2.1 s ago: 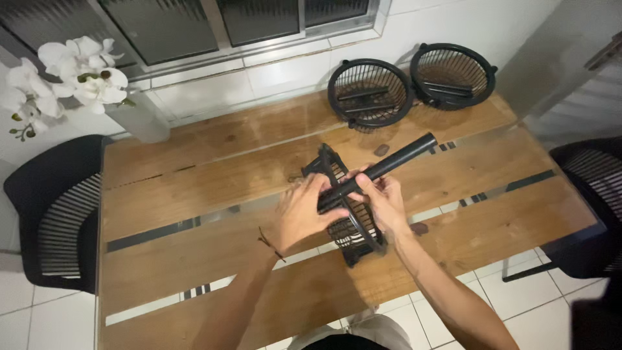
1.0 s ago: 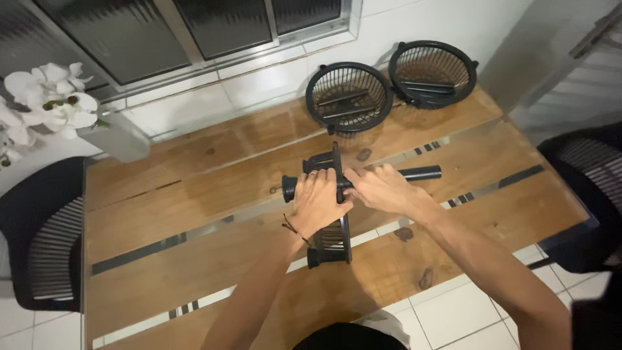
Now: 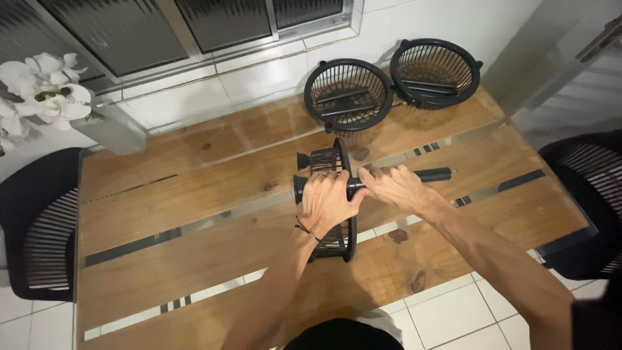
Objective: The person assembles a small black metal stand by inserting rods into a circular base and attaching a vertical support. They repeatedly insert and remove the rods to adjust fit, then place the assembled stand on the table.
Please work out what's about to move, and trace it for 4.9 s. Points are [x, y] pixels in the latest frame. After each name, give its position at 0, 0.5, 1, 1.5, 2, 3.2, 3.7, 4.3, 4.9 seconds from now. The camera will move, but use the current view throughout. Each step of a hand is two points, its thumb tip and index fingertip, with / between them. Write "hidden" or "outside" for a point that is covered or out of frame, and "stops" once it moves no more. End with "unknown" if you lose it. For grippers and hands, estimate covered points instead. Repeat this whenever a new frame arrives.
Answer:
long black tube rod: [400, 178] [413, 166] [401, 172] [375, 193] [343, 212] [358, 126] [351, 115] stops
short black flared foot: [309, 160] [314, 161] [332, 166] [346, 169] [336, 166] [336, 166] [336, 166] [336, 166] [331, 169]
short black flared foot: [305, 189] [288, 189] [284, 186] hidden hidden hidden hidden hidden [279, 225]
short black flared foot: [323, 253] [330, 255] [340, 249] [374, 253] hidden [365, 260] [365, 260] [365, 260] [361, 256]
left hand: [364, 192]/[342, 183] [352, 173]/[325, 180] [325, 171]/[312, 166] [286, 203]/[283, 202] [302, 212]/[303, 205] [326, 140]/[322, 129] [331, 119]/[322, 121] [316, 128]/[321, 122] [345, 189]/[340, 183]
right hand: [365, 191]/[374, 175] [364, 191]/[389, 164] [352, 191]/[371, 161] [356, 203]/[350, 182] [324, 221]/[320, 209] [388, 126]/[389, 115] [368, 107]/[372, 97] [375, 133]/[371, 127] [369, 191]/[367, 188]

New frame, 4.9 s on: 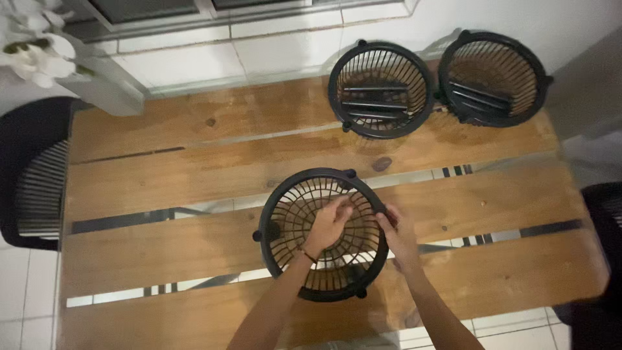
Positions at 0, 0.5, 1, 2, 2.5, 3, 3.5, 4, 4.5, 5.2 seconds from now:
round black plastic basket: [326, 234] [298, 238] [311, 261] [329, 241] [323, 247] [320, 230] [318, 231] [314, 223] [316, 224] [316, 243]
short black flared foot: [339, 182] [353, 204] [353, 241] [363, 212] [358, 203] [355, 190] [350, 198] [356, 212] [353, 208] [345, 247]
short black flared foot: [271, 231] [298, 215] [333, 194] [344, 178] [338, 181] [332, 166] [331, 168] [325, 164] [326, 162] [345, 188]
short black flared foot: [354, 279] [342, 287] [327, 298] [334, 289] [328, 292] [331, 280] [333, 276] [336, 271] [338, 265] [314, 286]
left hand: [351, 207]/[348, 196] [318, 200]/[334, 207] [319, 214]/[336, 223] [325, 207]/[329, 205] [324, 207]/[314, 204] [319, 193]/[314, 208] [318, 198]/[316, 201] [316, 224]/[324, 210] [319, 223]/[323, 210] [313, 228]/[309, 220]
right hand: [378, 214]/[376, 207] [333, 285]/[343, 271] [321, 255]/[326, 232] [329, 220]/[339, 199] [332, 210]/[336, 189] [322, 197]/[329, 175] [322, 201]/[322, 183] [333, 268]/[319, 228] [374, 257]/[373, 222] [332, 245]/[332, 235]

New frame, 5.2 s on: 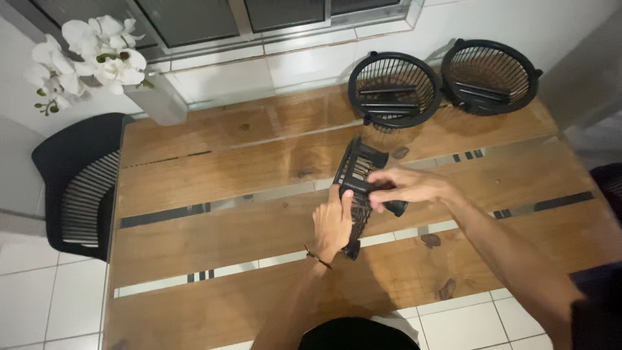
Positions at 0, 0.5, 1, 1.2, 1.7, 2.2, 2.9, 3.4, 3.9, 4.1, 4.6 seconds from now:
round black plastic basket: [357, 194] [358, 196] [352, 194] [354, 197] [355, 193] [353, 189] [348, 193] [345, 189] [328, 188] [337, 187] [334, 184]
short black flared foot: [381, 197] [380, 198] [379, 202] [376, 202] [373, 200] [369, 199] [378, 198] [373, 197] [403, 194] [393, 198] [396, 181]
short black flared foot: [374, 156] [382, 163] [369, 154] [373, 158] [373, 155] [372, 150] [364, 153] [360, 148] [343, 146] [352, 147] [360, 148]
short black flared foot: [351, 249] [338, 254] [347, 246] [343, 248] [344, 244] [345, 240] [344, 244] [346, 240] [332, 238] [336, 238] [315, 222]
left hand: [349, 191]/[342, 190] [349, 182]/[344, 188] [351, 182]/[355, 185] [353, 176]/[352, 178] [353, 172]/[356, 184] [351, 171]/[354, 182] [349, 172]/[353, 186] [345, 169]/[347, 180] [316, 157]/[324, 170] [336, 165]/[341, 178] [351, 172]/[343, 179]
right hand: [369, 199]/[365, 197] [368, 202]/[374, 206] [371, 215]/[377, 212] [378, 227]/[371, 213] [380, 218]/[374, 209] [378, 213]/[375, 202] [381, 217]/[377, 198] [388, 173]/[378, 193] [426, 181]/[417, 188] [415, 194]/[404, 196] [392, 195]/[396, 178]

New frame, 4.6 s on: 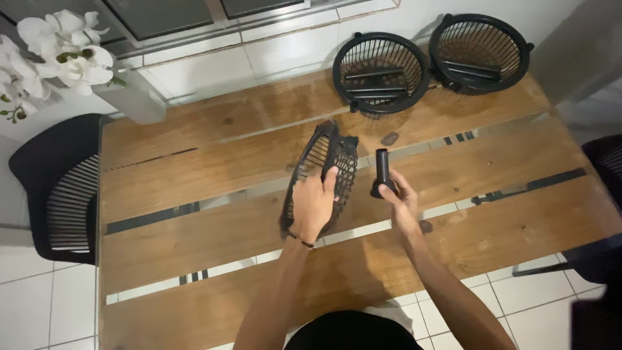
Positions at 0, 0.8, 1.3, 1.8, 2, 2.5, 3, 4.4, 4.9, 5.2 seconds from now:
round black plastic basket: [319, 182] [312, 183] [310, 185] [314, 181] [322, 193] [338, 198] [334, 194] [340, 185] [339, 179] [320, 179]
short black flared foot: [344, 142] [344, 139] [340, 145] [358, 135] [355, 152] [353, 194] [351, 202] [347, 209] [345, 205] [358, 185]
short black flared foot: [302, 221] [270, 197] [266, 193] [285, 159] [295, 160] [344, 147] [338, 141] [357, 143] [358, 135] [334, 131]
left hand: [335, 169]/[329, 175] [357, 212]/[343, 209] [356, 222]/[340, 215] [327, 185]/[322, 171] [313, 152]/[326, 152] [330, 175]/[346, 173] [328, 185]/[336, 174] [330, 171]/[338, 179] [331, 167]/[335, 178] [298, 149]/[315, 156]
right hand: [380, 188]/[384, 170] [380, 184]/[396, 171] [374, 179]/[373, 179] [351, 217]/[356, 207] [340, 240]/[343, 229] [367, 211]/[371, 184] [353, 227]/[349, 192] [347, 223]/[358, 213] [351, 213]/[359, 194] [370, 200]/[375, 174]

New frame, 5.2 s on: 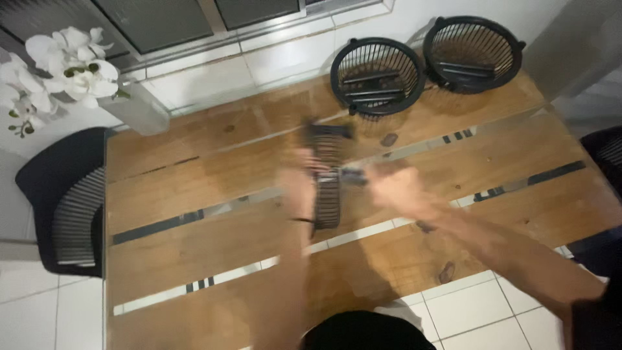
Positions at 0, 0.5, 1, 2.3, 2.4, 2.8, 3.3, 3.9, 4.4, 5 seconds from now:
round black plastic basket: [324, 177] [309, 180] [314, 178] [334, 195] [332, 201] [329, 203] [335, 176] [334, 174] [329, 174] [325, 172]
short black flared foot: [362, 177] [383, 173] [401, 192] [400, 186] stops
short black flared foot: [335, 130] [321, 134] [331, 132] [358, 146] [359, 155] [364, 194] [354, 201] [353, 194] stops
left hand: [301, 148]/[318, 156] [316, 166]/[316, 174] [324, 175]/[325, 183] [320, 252]/[322, 232] [317, 237]/[320, 212] [316, 169]/[342, 176] [330, 173]/[340, 175] [332, 164]/[337, 170] [336, 165]/[336, 169] [335, 159]/[325, 160]
right hand: [373, 197]/[377, 172] [378, 180]/[390, 172] [396, 197]/[407, 196] [383, 139]/[375, 131] [383, 149]/[375, 140] [386, 197]/[379, 179] [349, 217]/[365, 217] [351, 208]/[366, 204] [352, 207]/[366, 202] [357, 201]/[359, 183]

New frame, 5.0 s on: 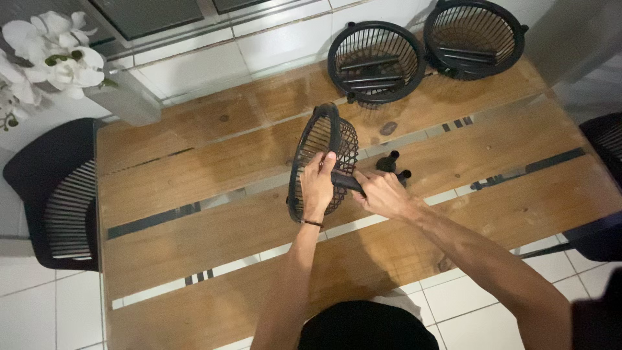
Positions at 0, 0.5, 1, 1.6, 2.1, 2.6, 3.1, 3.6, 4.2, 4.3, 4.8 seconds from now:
round black plastic basket: [323, 163] [319, 166] [315, 171] [309, 167] [300, 159] [287, 124] [291, 92] stops
short black flared foot: [388, 161] [388, 161] [388, 161] [388, 161] [388, 161] [388, 161] [388, 161] [378, 161] [373, 151] [362, 150] [339, 131]
short black flared foot: [402, 177] [402, 177] [402, 177] [402, 177] [402, 177] [402, 177] [402, 177] [384, 176] [376, 171] [370, 168] [338, 147]
short black flared foot: [350, 183] [351, 180] [348, 180] [348, 190] [366, 183] [353, 172] [324, 141] [325, 139] [355, 153] [348, 146] [320, 137]
left hand: [333, 150]/[322, 151] [329, 151]/[328, 160] [325, 154]/[326, 164] [331, 155]/[321, 156] [324, 153]/[319, 154] [317, 154]/[316, 137] [311, 140]/[311, 118] [331, 141]/[330, 131] [357, 156]/[359, 140] [347, 152]/[350, 136] [324, 142]/[312, 134]
right hand: [355, 193]/[357, 175] [350, 193]/[358, 179] [346, 195]/[357, 186] [343, 202]/[357, 193] [357, 188]/[368, 179] [349, 178]/[356, 167] [323, 145]/[325, 136] [372, 155]/[393, 131] [369, 172]/[382, 148] [362, 171]/[375, 144] [329, 150]/[344, 121]

